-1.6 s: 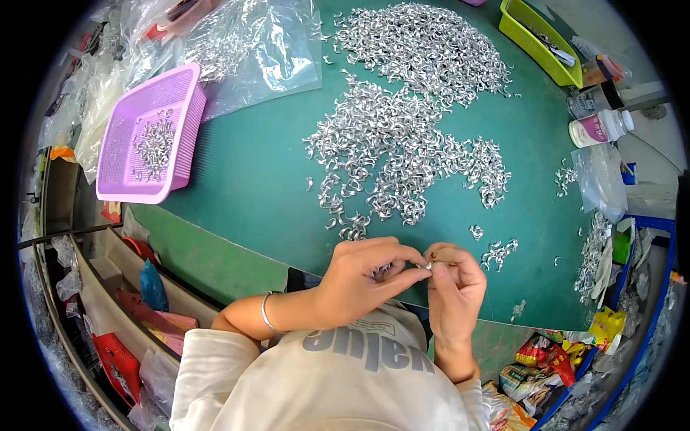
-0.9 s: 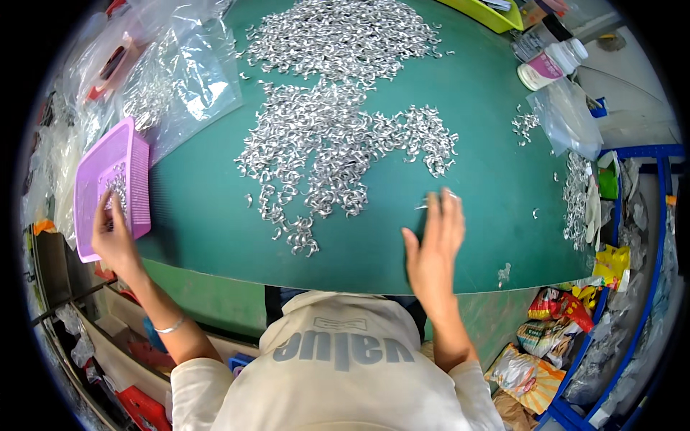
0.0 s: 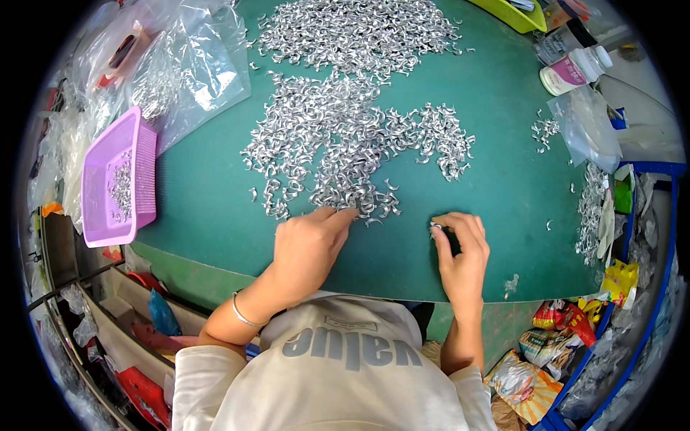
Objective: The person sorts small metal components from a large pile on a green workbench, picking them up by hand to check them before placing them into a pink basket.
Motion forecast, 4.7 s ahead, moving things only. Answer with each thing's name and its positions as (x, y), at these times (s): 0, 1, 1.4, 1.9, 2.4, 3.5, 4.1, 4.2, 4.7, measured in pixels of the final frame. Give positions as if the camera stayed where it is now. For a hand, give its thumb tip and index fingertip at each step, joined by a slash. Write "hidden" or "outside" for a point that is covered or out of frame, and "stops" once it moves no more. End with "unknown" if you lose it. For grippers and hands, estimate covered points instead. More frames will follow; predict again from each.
handful of small silver metal pieces: hidden (347, 259) (347, 267) (353, 277) hidden (100, 224) (340, 261) (337, 264) (331, 282)
curved silver metal piece: (434, 224) (401, 256) (404, 262) (390, 267) hidden hidden hidden hidden hidden
curved silver metal piece: hidden hidden hidden hidden hidden (401, 206) (396, 252) (398, 258) (400, 267)
left hand: (344, 225)/(353, 214) (389, 260)/(394, 245) (386, 269)/(392, 256) (377, 260)/(385, 268) (368, 234)/(384, 250) (105, 200)/(99, 195) (380, 264)/(381, 249) (379, 265)/(380, 253) (375, 278)/(382, 263)
right hand: (436, 232)/(439, 224) (401, 263)/(414, 252) (400, 272)/(414, 254) (416, 249)/(424, 233) (414, 217)/(418, 210) (410, 217)/(416, 203) (393, 261)/(399, 256) (393, 263)/(401, 256) (390, 271)/(405, 262)

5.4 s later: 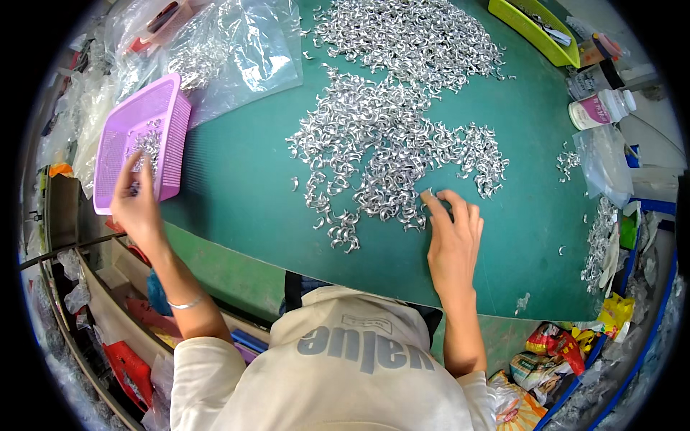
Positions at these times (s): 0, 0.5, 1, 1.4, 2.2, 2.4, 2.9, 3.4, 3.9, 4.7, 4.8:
handful of small silver metal pieces: (134, 187) (372, 260) (370, 262) (370, 267) (378, 268) (379, 261) (376, 255) (356, 258) (140, 187) (364, 266) (364, 266)
curved silver metal piece: hidden (427, 254) (427, 264) (425, 270) hidden hidden hidden hidden hidden hidden hidden
curved silver metal piece: hidden (432, 195) (432, 195) (432, 195) (434, 192) (443, 204) (423, 254) (407, 245) hidden hidden hidden
curved silver metal piece: hidden hidden hidden hidden hidden hidden hidden hidden (429, 223) (415, 265) (415, 264)
left hand: (145, 160)/(138, 151) (413, 261)/(423, 244) (415, 266)/(417, 254) (415, 277)/(416, 262) (398, 244)/(401, 260) (402, 233)/(413, 241) (416, 258)/(415, 249) (397, 252)/(395, 245) (148, 155)/(142, 154) (408, 269)/(405, 249) (408, 268)/(404, 251)
right hand: (436, 218)/(435, 204) (431, 256)/(432, 246) (429, 269)/(428, 256) (432, 272)/(427, 259) (435, 201)/(442, 184) (441, 209)/(447, 196) (436, 257)/(436, 236) (432, 258)/(436, 244) (436, 231)/(438, 212) (422, 272)/(414, 257) (421, 271)/(415, 258)

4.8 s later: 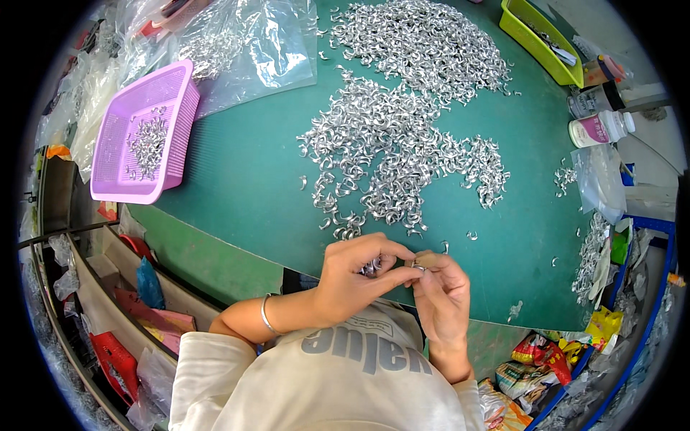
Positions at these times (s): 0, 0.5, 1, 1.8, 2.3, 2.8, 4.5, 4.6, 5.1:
handful of small silver metal pieces: (370, 267) (372, 269) (380, 263) (360, 249) (375, 266) (380, 260) (374, 263) (374, 268) (372, 271)
curved silver metal piece: hidden hidden hidden (434, 238) (423, 270) (422, 276) hidden hidden hidden
left hand: (412, 271)/(410, 255) (413, 281)/(407, 270) (412, 269)/(412, 275) (389, 247)/(397, 248) (412, 279)/(416, 265) (412, 269)/(414, 274) (412, 276)/(415, 255) (411, 280)/(416, 262) (410, 276)/(414, 267)
right hand: (423, 275)/(419, 262) (424, 279)/(421, 269) (422, 275)/(423, 272) (435, 249)/(440, 240) (422, 274)/(436, 260) (426, 278)/(429, 262) (433, 257)/(428, 248) (435, 259)/(430, 251) (432, 264)/(427, 262)

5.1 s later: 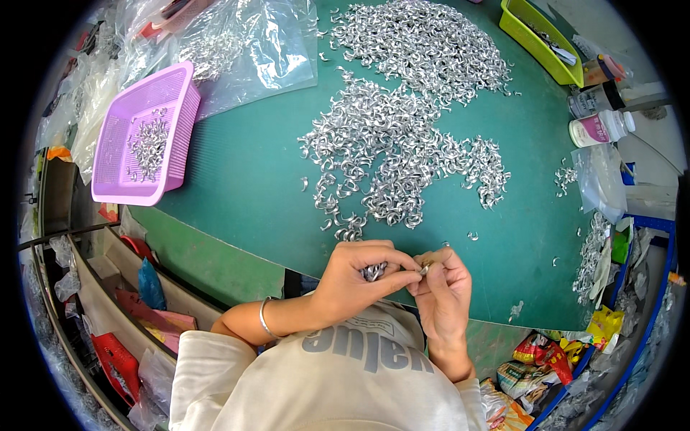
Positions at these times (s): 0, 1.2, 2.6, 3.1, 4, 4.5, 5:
handful of small silver metal pieces: (373, 272) (364, 269) (375, 254) (370, 260) (375, 251) (374, 263) (373, 264)
curved silver metal piece: hidden hidden (428, 248) (422, 260) hidden hidden hidden
curved silver metal piece: hidden hidden hidden hidden (437, 250) (423, 266) (423, 268)
left hand: (410, 277)/(415, 268) (386, 235)/(380, 261) (412, 263)/(412, 246) (409, 263)/(412, 253) (406, 252)/(412, 247) (410, 267)/(413, 257) (410, 276)/(413, 265)
right hand: (433, 265)/(428, 263) (426, 237)/(432, 224) (433, 250)/(428, 236) (425, 263)/(427, 250) (430, 256)/(437, 244) (419, 271)/(419, 259) (417, 272)/(423, 263)

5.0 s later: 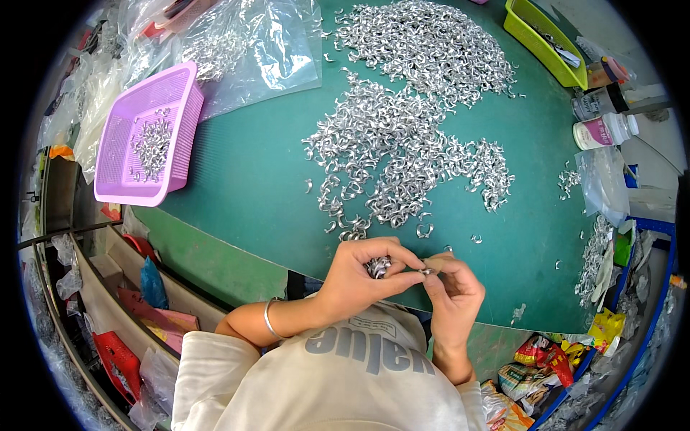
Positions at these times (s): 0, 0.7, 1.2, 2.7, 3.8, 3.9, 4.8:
handful of small silver metal pieces: (377, 267) (376, 276) (375, 278) (369, 275) (371, 260) (367, 258) (371, 269)
curved silver metal piece: (419, 232) (419, 232) (419, 232) (419, 232) (421, 232) (425, 238) (422, 273)
left hand: (414, 279)/(417, 268) (414, 288)/(419, 276) (414, 287)/(421, 276) (408, 276)/(415, 259) (382, 247)/(395, 253) (385, 245)/(397, 246) (407, 277)/(412, 264)
right hand: (420, 275)/(427, 267) (419, 281)/(426, 269) (420, 280)/(429, 271) (431, 276)/(420, 265) (418, 242)/(428, 225) (420, 247)/(429, 231) (418, 277)/(441, 261)

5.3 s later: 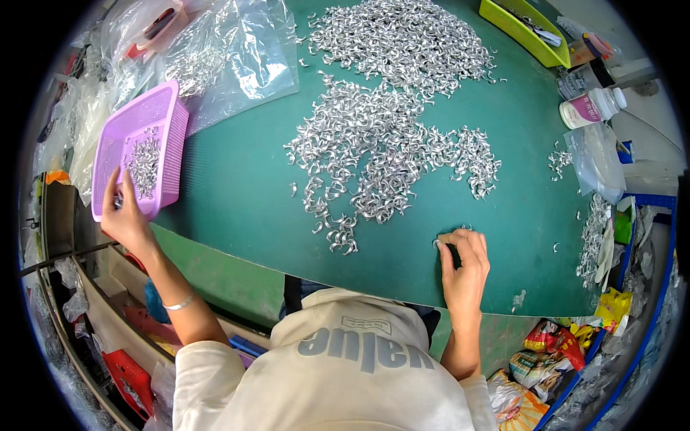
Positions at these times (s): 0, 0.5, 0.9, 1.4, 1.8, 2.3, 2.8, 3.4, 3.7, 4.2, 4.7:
handful of small silver metal pieces: (119, 200) (366, 275) (366, 272) (363, 279) (332, 260) (131, 195) (382, 243) (373, 259) (371, 264) stops
curved silver metal piece: (438, 242) (412, 271) (413, 273) (414, 277) (392, 256) hidden hidden hidden hidden hidden hidden
curved silver metal piece: (468, 227) (468, 227) (468, 227) (468, 227) (468, 227) (462, 225) (420, 229) (421, 261) (420, 267) (419, 269) (411, 254)
left hand: (127, 172)/(121, 167) (402, 281)/(410, 262) (402, 279)/(402, 266) (401, 285)/(404, 271) (374, 262)/(373, 250) (141, 168)/(137, 163) (413, 241)/(415, 224) (408, 271)/(411, 262) (408, 278)/(410, 267) (407, 270)/(414, 262) (404, 270)/(410, 258)
right hand: (441, 246)/(449, 236) (417, 272)/(413, 264) (413, 279)/(411, 263) (413, 283)/(421, 271) (435, 267)/(440, 248) (462, 230)/(469, 221) (430, 234)/(425, 219) (420, 265)/(423, 251) (419, 269)/(423, 256) (415, 278)/(425, 263) (412, 267)/(416, 257)

